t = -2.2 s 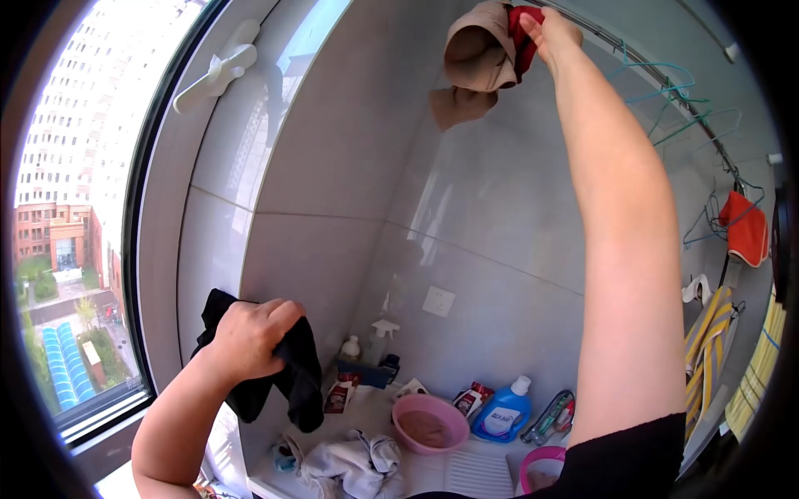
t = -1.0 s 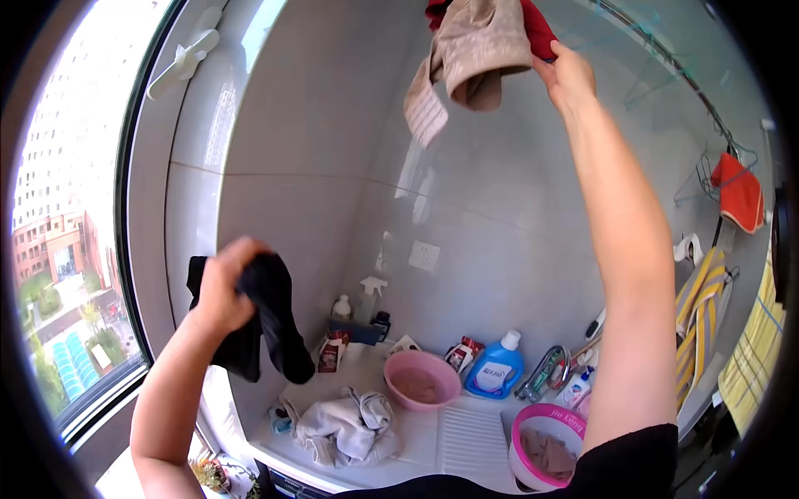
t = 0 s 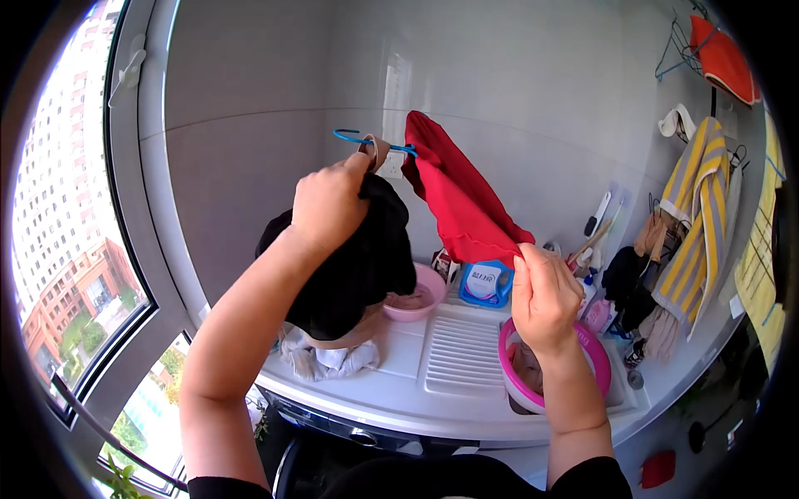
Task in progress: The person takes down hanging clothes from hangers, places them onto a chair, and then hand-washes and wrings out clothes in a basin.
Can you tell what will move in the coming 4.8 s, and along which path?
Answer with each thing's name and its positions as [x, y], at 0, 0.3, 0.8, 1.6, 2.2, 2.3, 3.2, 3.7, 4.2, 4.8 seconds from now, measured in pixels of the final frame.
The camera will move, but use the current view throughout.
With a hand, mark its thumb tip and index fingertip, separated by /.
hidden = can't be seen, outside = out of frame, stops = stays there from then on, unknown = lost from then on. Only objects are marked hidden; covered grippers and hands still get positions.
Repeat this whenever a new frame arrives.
black garment: [352, 262] [300, 222] [345, 273] [319, 260] [393, 332] [403, 337] [424, 369] [145, 327] [268, 339] [283, 257]
red underwear: [459, 200] [481, 249] [471, 236] [472, 280] [496, 269] [491, 274] [492, 280] [241, 362] [341, 402] [363, 319]
beige bra: [350, 327] [344, 307] [328, 360] [292, 345] [384, 389] [397, 390] [412, 425] [283, 315] [409, 430] [427, 323]
blue wire hanger: [375, 141] [384, 183] [445, 149] [434, 204] [477, 123] [458, 130] [466, 116] [517, 169] [307, 232] [366, 186]
left hand: [357, 189]/[361, 158] [309, 152]/[329, 149] [348, 222]/[365, 193] [314, 207]/[321, 201] [422, 265]/[436, 235] [434, 270]/[450, 226] [452, 306]/[476, 275] [166, 259]/[179, 260] [302, 255]/[331, 259] [351, 205]/[354, 190]
right hand: [522, 259]/[528, 246] [569, 273]/[571, 265] [580, 275]/[562, 269] [605, 309]/[589, 302] [543, 267]/[526, 248] [523, 268]/[507, 251] [507, 185]/[482, 200] [543, 132]/[520, 154] [388, 306]/[390, 326] [515, 299]/[490, 317]

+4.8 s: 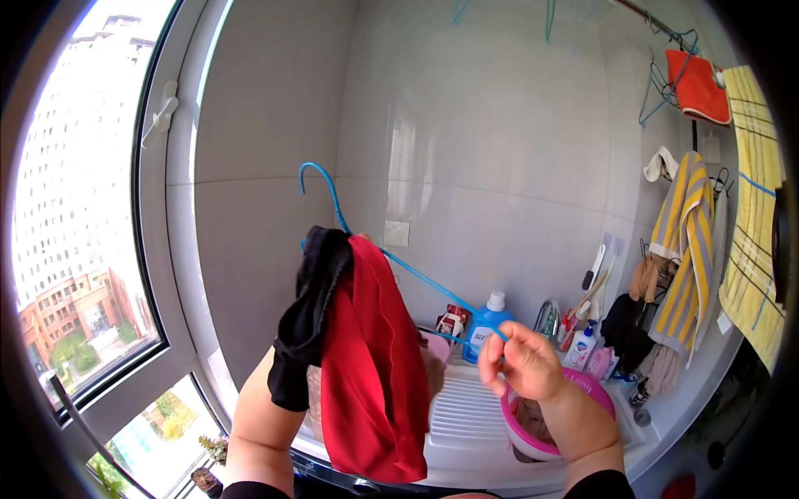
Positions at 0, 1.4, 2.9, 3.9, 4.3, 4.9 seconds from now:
black garment: [306, 312] [193, 288] [515, 487] hidden hidden hidden
red underwear: [375, 368] [225, 309] [542, 489] hidden hidden hidden
beige bra: [431, 372] [188, 333] outside hidden hidden hidden
blue wire hanger: [381, 256] outside hidden hidden hidden hidden
left hand: [366, 270]/[369, 258] [214, 253]/[220, 254] [544, 465]/[556, 441] unknown
right hand: [504, 344]/[484, 361] outside outside/[536, 482] unknown

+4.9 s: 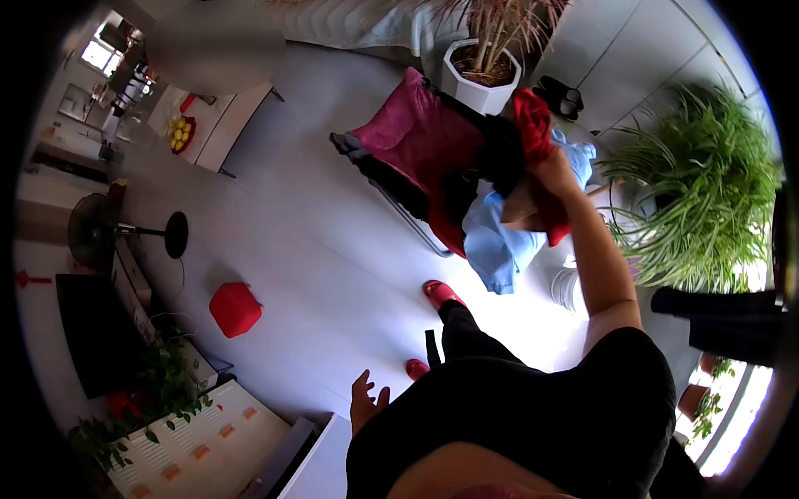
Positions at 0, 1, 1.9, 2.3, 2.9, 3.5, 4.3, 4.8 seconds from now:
left hand: [382, 390]/[362, 374] [375, 367]/[358, 352] [434, 480]/[420, 480] outside outside unknown

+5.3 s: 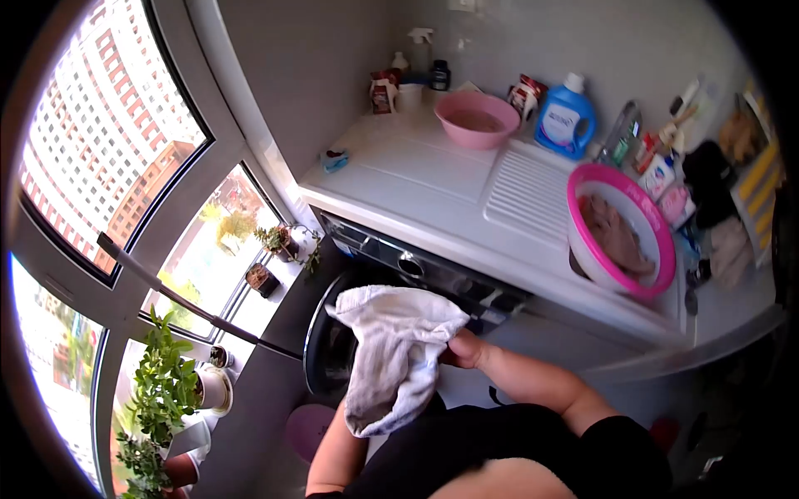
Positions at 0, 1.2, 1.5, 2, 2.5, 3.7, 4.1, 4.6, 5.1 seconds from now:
light grey cloth: [393, 349] [425, 308] hidden hidden hidden hidden hidden hidden hidden
wet beige garment: [614, 235] [614, 235] [614, 235] [614, 235] [607, 232] [621, 233] [612, 250] [628, 219] [645, 237]
left hand: [414, 364]/[412, 329] [412, 299]/[415, 299] [445, 340]/[449, 345] [566, 203]/[551, 194] [579, 208]/[569, 185] [639, 182]/[641, 201] [630, 206]/[630, 217] [657, 160]/[658, 181] [652, 197]/[646, 176]
right hand: [424, 324]/[406, 319] [482, 391]/[476, 396] [502, 347]/[495, 348] [678, 259]/[685, 253] [638, 221]/[643, 200] [648, 173]/[654, 175] [652, 177]/[648, 191] [654, 226]/[648, 222] [678, 217]/[669, 213]

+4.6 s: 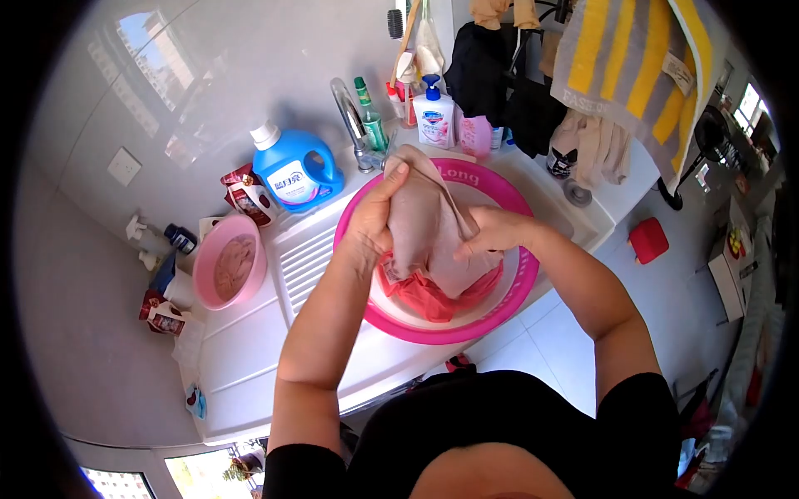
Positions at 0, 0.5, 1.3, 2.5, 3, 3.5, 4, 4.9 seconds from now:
wet beige garment: [431, 225] [465, 230] [444, 226] [410, 213] [377, 236] [426, 208] [396, 218] [420, 206]
left hand: [398, 161]/[425, 170] [428, 221]/[406, 180] [420, 202]/[426, 193] [419, 198]/[440, 191] [406, 199]/[441, 200] [434, 193]/[455, 197] [417, 182]/[437, 183] [422, 178]/[443, 179]
right hand: [462, 234]/[454, 212] [485, 202]/[470, 202] [453, 213]/[433, 164] [421, 248]/[430, 189] [406, 263]/[416, 216] [427, 202]/[432, 197] [419, 240]/[425, 199] [421, 188]/[420, 175]

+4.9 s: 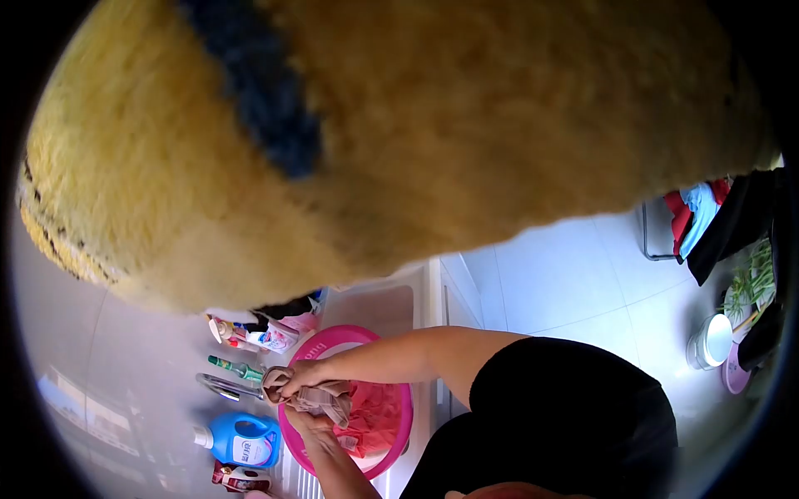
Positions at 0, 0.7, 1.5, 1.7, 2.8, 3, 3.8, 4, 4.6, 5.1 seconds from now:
wet beige garment: [312, 397] [297, 395] [299, 380] [302, 395] [304, 401] [302, 398] [289, 392] [286, 396] [273, 389] [289, 389]
left hand: [284, 389]/[297, 375] [290, 394]/[301, 380] [278, 392]/[307, 371] [307, 386]/[332, 388] [320, 394]/[332, 396] [308, 396]/[334, 397] [310, 389]/[314, 388] [311, 391]/[313, 390] [310, 393]/[287, 388] [319, 395]/[293, 396]
right hand: [289, 396]/[285, 387] [291, 404]/[292, 390] [281, 386]/[279, 376] [276, 388]/[274, 388] [267, 383]/[273, 390] [264, 368]/[267, 383] [248, 388]/[258, 388] [240, 387]/[253, 391] [229, 376]/[239, 377] [241, 370]/[252, 371]

